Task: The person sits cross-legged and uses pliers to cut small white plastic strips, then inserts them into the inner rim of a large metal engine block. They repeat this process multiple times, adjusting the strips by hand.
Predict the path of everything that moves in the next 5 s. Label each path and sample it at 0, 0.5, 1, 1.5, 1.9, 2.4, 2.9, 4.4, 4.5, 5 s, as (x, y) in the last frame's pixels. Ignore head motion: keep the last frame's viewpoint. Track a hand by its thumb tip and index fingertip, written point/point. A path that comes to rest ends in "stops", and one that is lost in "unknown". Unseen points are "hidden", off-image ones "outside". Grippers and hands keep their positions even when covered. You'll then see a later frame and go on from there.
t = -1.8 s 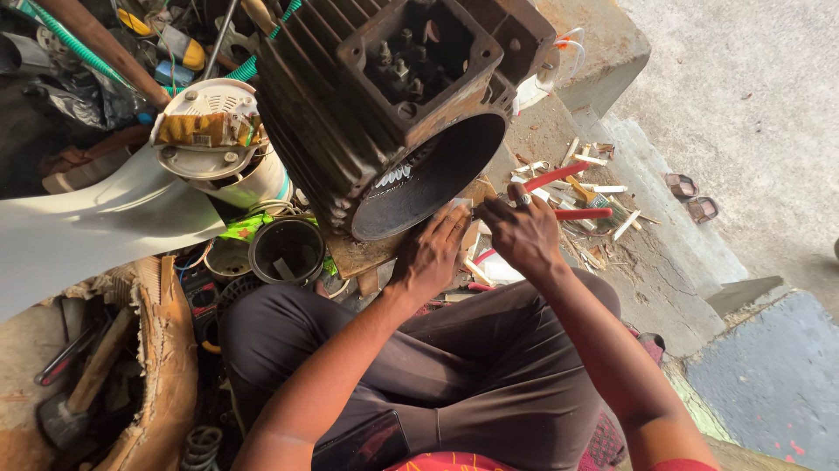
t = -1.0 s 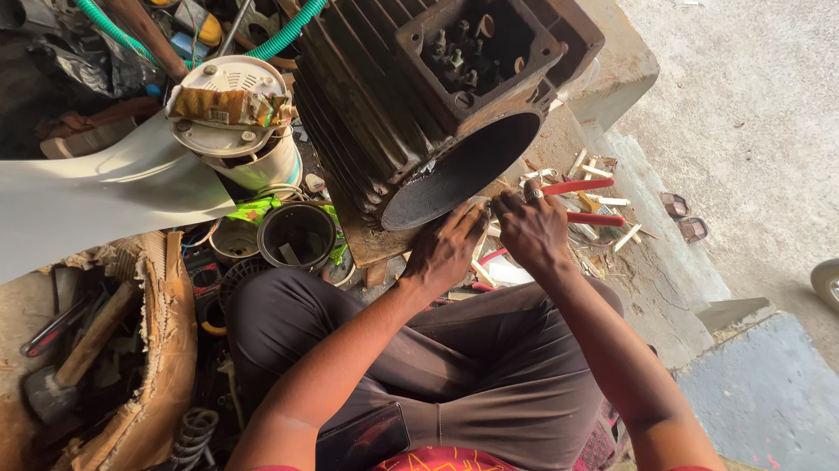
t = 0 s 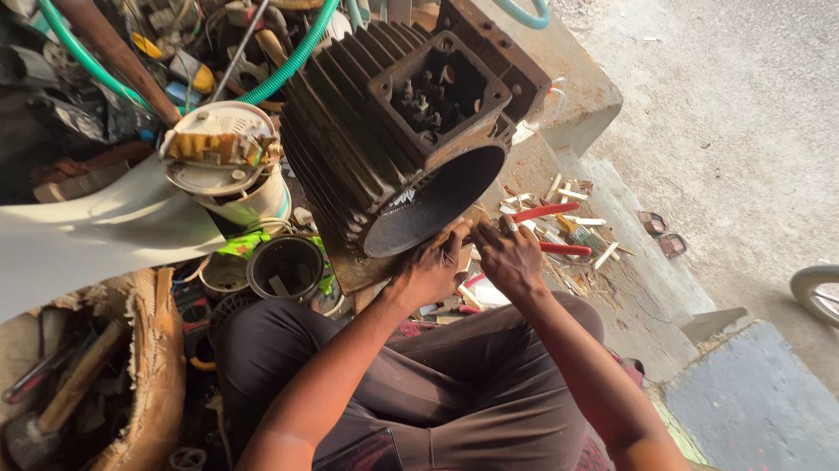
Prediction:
red-handled pliers: (520, 232) (522, 239) (523, 239) (524, 239) (525, 239) (530, 233) (524, 225) (538, 291) (522, 318) (458, 395)
small white plastic strip: (463, 233) (465, 238) (468, 236) (468, 236) (469, 236) (462, 228) (462, 229) (452, 242) (448, 243) (463, 259)
left hand: (465, 271)/(463, 226) (465, 270)/(465, 216) (463, 255)/(463, 215) (462, 248)/(464, 215) (463, 247)/(464, 215) (456, 256)/(466, 226) (455, 258)/(460, 236) (454, 262)/(468, 245) (457, 268)/(468, 253) (459, 302)/(464, 294)
right hand: (489, 246)/(473, 227) (487, 250)/(477, 234) (488, 249)/(478, 237) (489, 251)/(479, 235) (489, 252)/(480, 236) (496, 241)/(482, 231) (490, 238)/(472, 228) (503, 269)/(499, 268) (486, 314)/(483, 314) (467, 323)/(466, 307)

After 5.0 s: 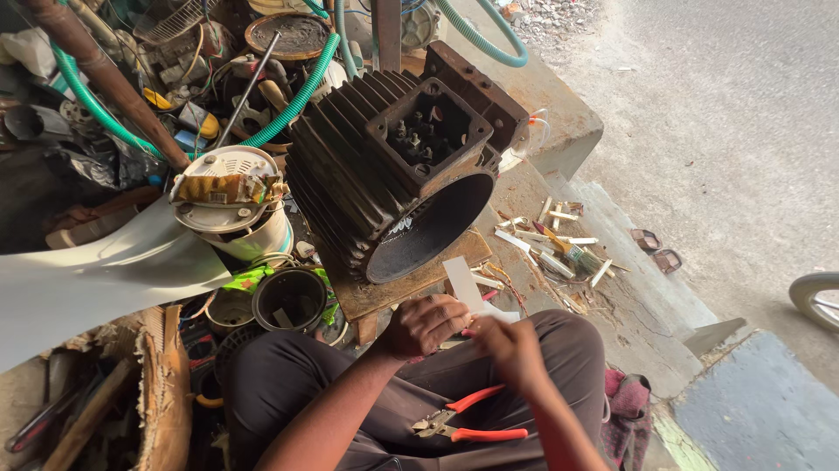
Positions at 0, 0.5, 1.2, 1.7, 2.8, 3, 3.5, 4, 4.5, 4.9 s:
small white plastic strip: (463, 284) (462, 278) (457, 288) (459, 290) (460, 293) (461, 294) (459, 296) (457, 294) (445, 280) (439, 277)
left hand: (461, 326)/(465, 318) (460, 292)/(451, 262) (454, 288)/(458, 283) (457, 294)/(455, 287) (451, 297)/(449, 290) (452, 298)/(449, 291) (454, 299)/(456, 293) (452, 299)/(456, 295) (431, 291)/(444, 279) (447, 278)/(446, 279)
right hand: (470, 347)/(469, 332) (472, 281)/(472, 261) (466, 295)/(463, 286) (468, 295)/(465, 288) (461, 298)/(461, 285) (462, 302)/(461, 292) (465, 299)/(466, 295) (467, 298)/(467, 297) (449, 413)/(454, 387) (453, 426)/(433, 397)

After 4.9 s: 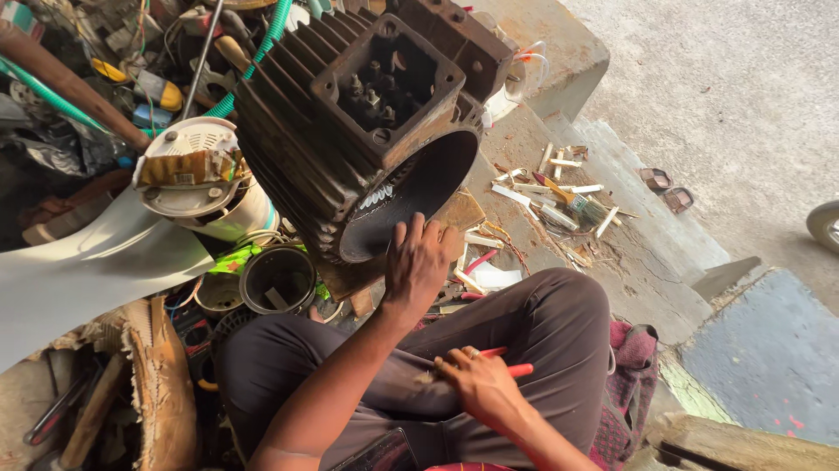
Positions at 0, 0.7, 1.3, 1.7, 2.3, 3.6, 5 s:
red-handled pliers: (478, 370) (535, 254) (543, 250) (538, 258) (530, 256) (525, 255) (517, 234)
small white plastic strip: (435, 241) (427, 237) hidden hidden hidden (431, 227) (446, 216)
left hand: (443, 241)/(443, 242) (456, 263)/(466, 242) (467, 252)/(470, 248) (410, 256)/(405, 247) (404, 254)/(398, 256) (437, 236)/(441, 220) (448, 249)/(454, 227)
right hand: (461, 384)/(439, 357) (516, 257)/(493, 237) (520, 241)/(503, 226) (514, 248)/(497, 239) (504, 249)/(489, 238) (503, 246)/(492, 233) (488, 236)/(475, 216)

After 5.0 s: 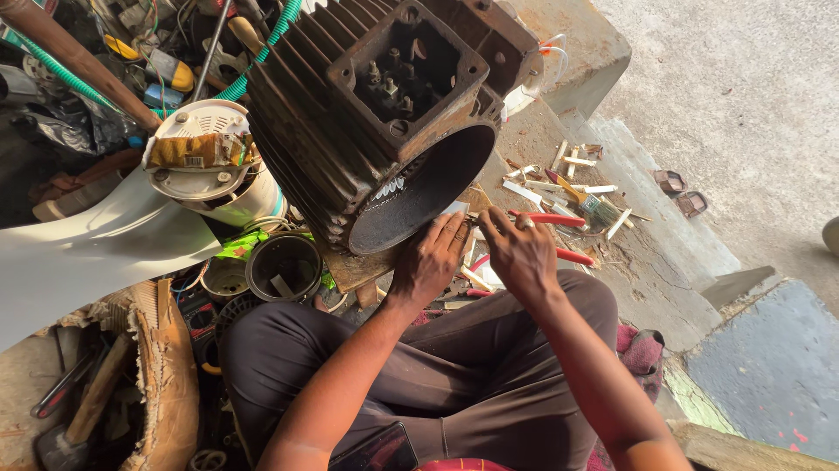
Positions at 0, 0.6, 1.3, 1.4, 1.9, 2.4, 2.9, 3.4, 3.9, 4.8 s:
red-handled pliers: (528, 233) (526, 223) (524, 215) (523, 215) (522, 213) (523, 209) (521, 213) (519, 220) (516, 224) (514, 238)
left hand: (456, 244)/(463, 222) (459, 241)/(462, 219) (454, 240)/(461, 216) (452, 241)/(459, 215) (451, 235)/(460, 210) (451, 233)/(459, 206) (468, 241)/(459, 192) (465, 239)/(461, 198) (461, 233)/(462, 198) (454, 224)/(459, 200)
right hand: (497, 232)/(485, 211) (493, 230)/(480, 205) (487, 224)/(477, 199) (486, 224)/(475, 199) (485, 222)/(473, 195) (498, 216)/(481, 190) (487, 228)/(476, 201) (483, 227)/(473, 203) (483, 232)/(473, 210) (481, 246)/(471, 221)

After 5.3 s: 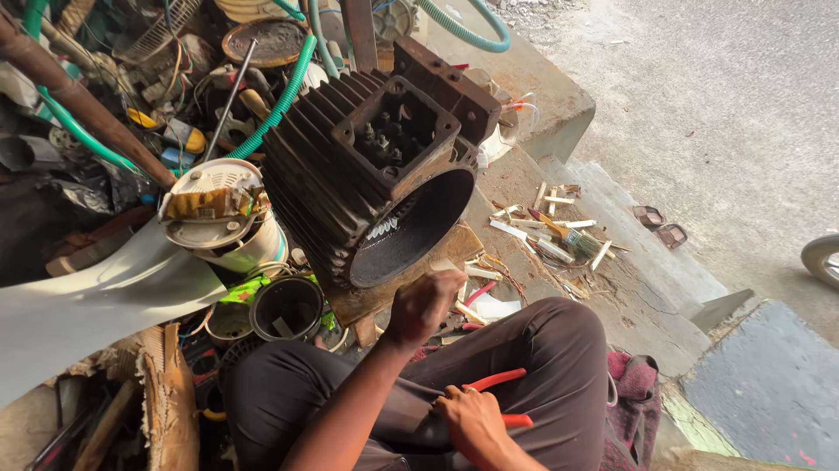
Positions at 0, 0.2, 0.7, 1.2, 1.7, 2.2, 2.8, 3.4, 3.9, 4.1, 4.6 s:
small white plastic strip: (446, 268) (449, 280) (460, 282) (466, 283) (455, 280) (413, 222) (416, 236) (410, 223) hidden hidden hidden
left hand: (449, 281)/(451, 280) (446, 274)/(418, 278) (462, 285)/(452, 270) (456, 296)/(453, 283) (451, 281)/(447, 272) (291, 239)/(267, 222) (291, 225)/(269, 195) (272, 216)/(282, 185) (277, 227)/(276, 198) (271, 230)/(267, 197) (384, 296)/(342, 272)
right hand: (445, 409)/(440, 408) (463, 378)/(458, 351) (468, 300)/(476, 265) (471, 307)/(472, 275) (463, 291)/(463, 266) (413, 229)/(414, 218) (409, 237)/(412, 219) (412, 228)/(411, 227) (419, 228)/(422, 232) (412, 234)/(411, 233) (409, 230)/(415, 224)

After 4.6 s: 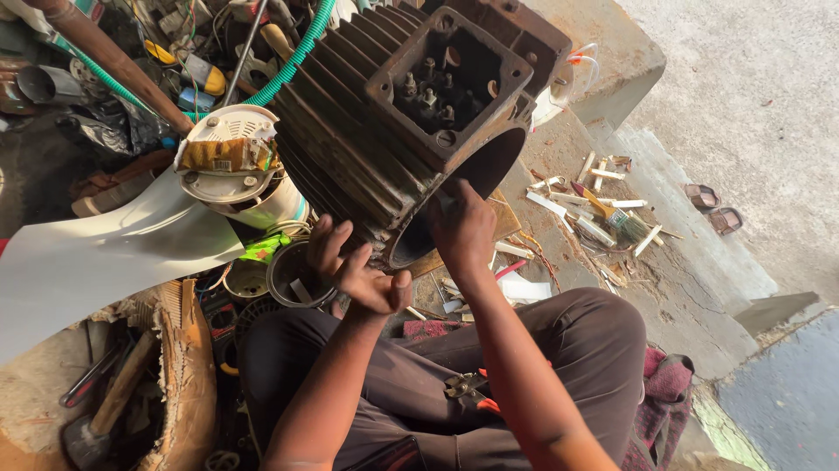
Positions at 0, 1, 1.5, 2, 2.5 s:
left hand: (405, 271)/(362, 242) (411, 254)/(363, 227) stops

